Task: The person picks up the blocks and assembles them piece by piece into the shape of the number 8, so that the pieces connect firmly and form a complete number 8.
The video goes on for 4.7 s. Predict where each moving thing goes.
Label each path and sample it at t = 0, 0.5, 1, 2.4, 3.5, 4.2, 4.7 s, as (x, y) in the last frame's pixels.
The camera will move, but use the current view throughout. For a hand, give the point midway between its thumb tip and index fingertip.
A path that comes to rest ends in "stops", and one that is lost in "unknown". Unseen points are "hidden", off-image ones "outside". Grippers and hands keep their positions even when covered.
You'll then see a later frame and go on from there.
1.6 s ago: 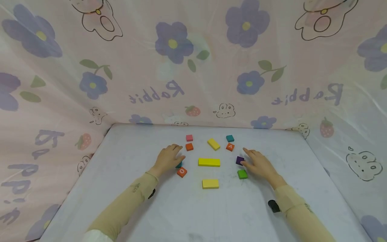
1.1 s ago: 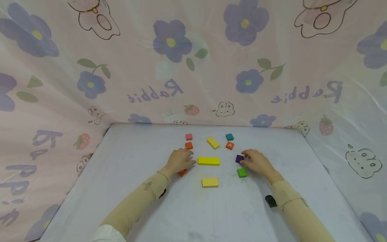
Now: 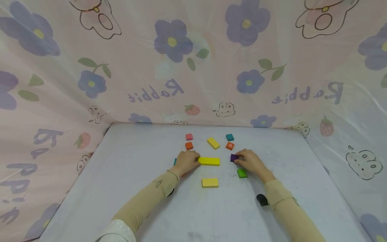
purple square block: (234, 158) (226, 157) (223, 156) stops
green square block: (242, 173) (242, 173) (242, 173) (242, 173) (241, 173) (229, 170) (222, 168)
right hand: (237, 159) (229, 158) (225, 157) (231, 160) (245, 174) (233, 172) (226, 170)

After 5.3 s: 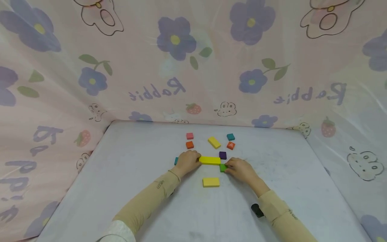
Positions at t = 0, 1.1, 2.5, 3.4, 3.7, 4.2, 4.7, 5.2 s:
plain orange square block: (190, 145) (191, 146) (195, 152) stops
left hand: (202, 162) (194, 148) (196, 152) (197, 154) (197, 154) (190, 159) (186, 168) (185, 171)

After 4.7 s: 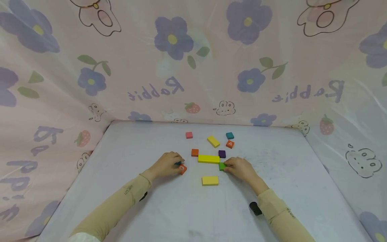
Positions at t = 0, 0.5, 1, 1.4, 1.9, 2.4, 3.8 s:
orange block with letter O: (183, 169) (183, 169) (190, 167) (194, 165) stops
left hand: (185, 167) (184, 170) (192, 169) (196, 166) stops
right hand: (226, 168) (226, 168) (226, 168) (226, 167) (226, 168) (225, 166) (234, 144)

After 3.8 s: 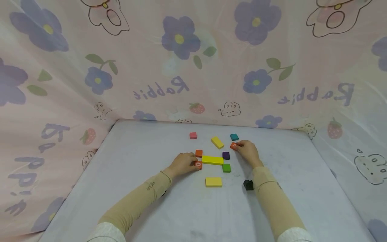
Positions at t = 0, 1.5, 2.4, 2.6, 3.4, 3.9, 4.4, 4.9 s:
orange block with letter A: (233, 146) (240, 164) (233, 177) (230, 177) (225, 176) stops
left hand: (200, 167) (200, 167) (199, 167) (199, 167) (199, 167) (199, 166) (187, 160) (182, 162)
right hand: (238, 145) (245, 165) (237, 178) (234, 179) (227, 180) stops

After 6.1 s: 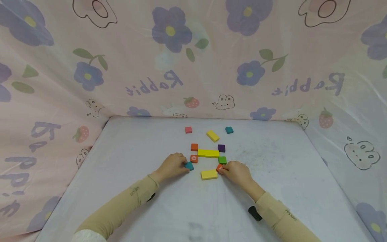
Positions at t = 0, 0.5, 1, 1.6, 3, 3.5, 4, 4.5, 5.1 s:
right hand: (223, 174) (223, 173) (224, 173) (224, 172) (214, 176) (213, 176) (222, 155) (234, 135) (231, 133)

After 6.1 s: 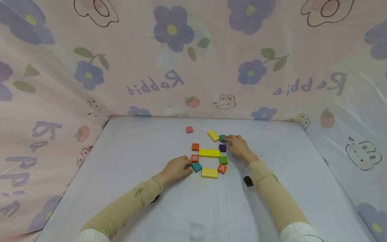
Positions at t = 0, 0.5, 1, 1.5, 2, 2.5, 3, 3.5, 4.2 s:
pink square block: (189, 129) (189, 129) (190, 129) (190, 129) (194, 131) (198, 135) (199, 138) stops
left hand: (194, 169) (189, 156) (191, 134) (191, 135) (194, 136) (199, 139) (198, 142) stops

